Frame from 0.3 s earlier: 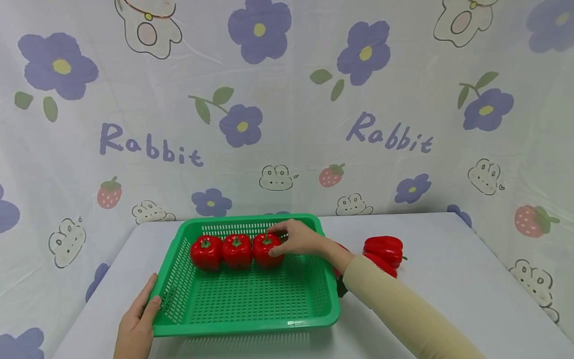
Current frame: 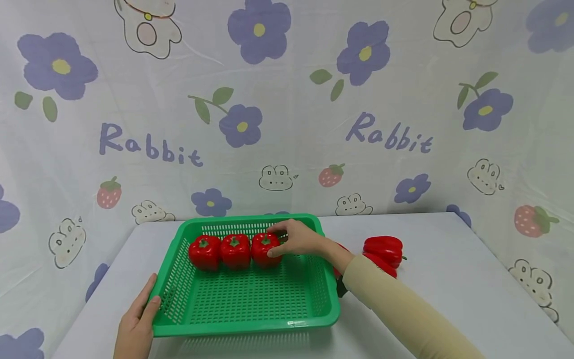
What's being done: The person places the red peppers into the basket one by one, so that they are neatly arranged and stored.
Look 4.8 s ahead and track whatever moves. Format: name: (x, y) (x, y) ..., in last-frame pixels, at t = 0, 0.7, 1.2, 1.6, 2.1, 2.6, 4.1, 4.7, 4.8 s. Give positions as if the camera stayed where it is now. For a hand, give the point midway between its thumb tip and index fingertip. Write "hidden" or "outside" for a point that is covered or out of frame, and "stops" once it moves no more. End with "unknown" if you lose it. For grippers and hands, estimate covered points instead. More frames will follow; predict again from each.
red bell pepper: (381, 267) (381, 267) (381, 267) (381, 267) (381, 267) (381, 267) (381, 267) (371, 274) (371, 274)
right hand: (273, 238) (274, 235) (274, 234) (273, 234) (273, 231) (315, 214) (365, 256) (363, 260) (363, 260)

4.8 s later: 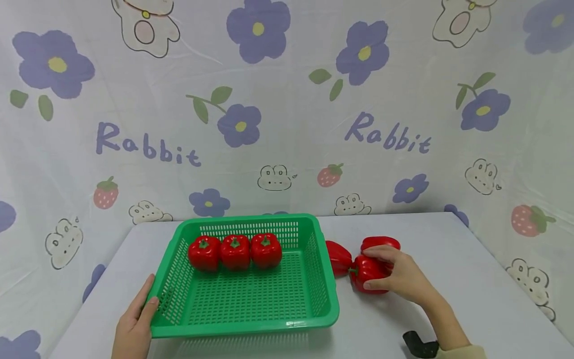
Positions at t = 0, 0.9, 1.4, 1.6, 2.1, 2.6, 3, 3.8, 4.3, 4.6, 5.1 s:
red bell pepper: (370, 274) (370, 275) (369, 275) (368, 276) (369, 272) (371, 270) (371, 267) (367, 258) (359, 258) (354, 259) (349, 258)
right hand: (362, 260) (362, 263) (361, 264) (362, 262) (365, 257) (366, 253) (366, 250) (368, 242) (362, 243) (357, 245) (353, 245)

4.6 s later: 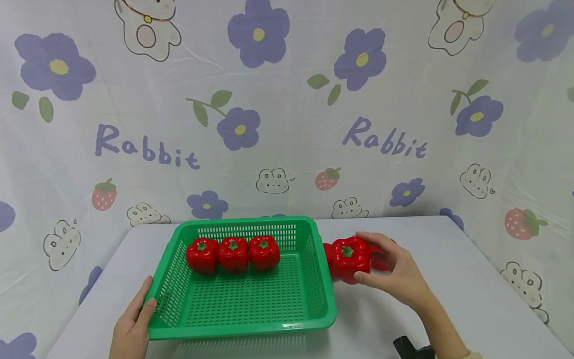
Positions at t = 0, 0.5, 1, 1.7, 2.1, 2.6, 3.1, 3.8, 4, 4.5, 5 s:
red bell pepper: (352, 259) (347, 258) (327, 266) (234, 286) (200, 282) (192, 286) (194, 289) (194, 288) (194, 288) (194, 291) (194, 293)
right hand: (355, 247) (351, 247) (332, 254) (248, 266) (216, 264) (208, 268) stops

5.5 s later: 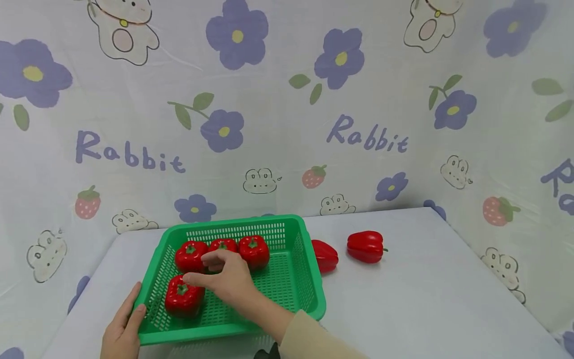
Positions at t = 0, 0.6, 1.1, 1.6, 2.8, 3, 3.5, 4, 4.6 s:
right hand: (209, 258) (323, 237) (374, 235) (370, 230) (369, 237) (367, 237) (367, 237) (370, 235) (365, 232)

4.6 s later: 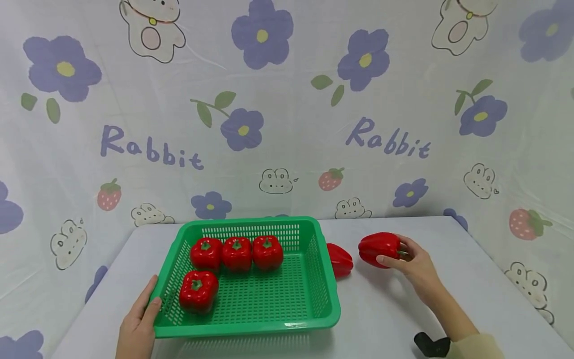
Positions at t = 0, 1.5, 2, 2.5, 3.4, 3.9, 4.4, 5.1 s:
red bell pepper: (379, 250) (341, 254) (314, 262) (270, 278) (239, 281) (243, 281) stops
right hand: (382, 238) (346, 243) (322, 250) (286, 260) (249, 264) (251, 265) (252, 266) (248, 269)

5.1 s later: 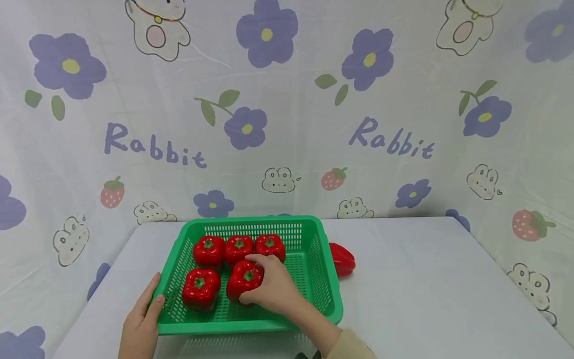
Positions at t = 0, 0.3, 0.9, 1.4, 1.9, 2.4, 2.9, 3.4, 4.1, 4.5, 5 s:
red bell pepper: (246, 282) (241, 285) (239, 289) stops
right hand: (251, 268) (248, 273) (249, 275) (250, 273) (250, 275) (251, 272) (251, 273) (252, 272) (250, 270) (267, 249) (328, 231)

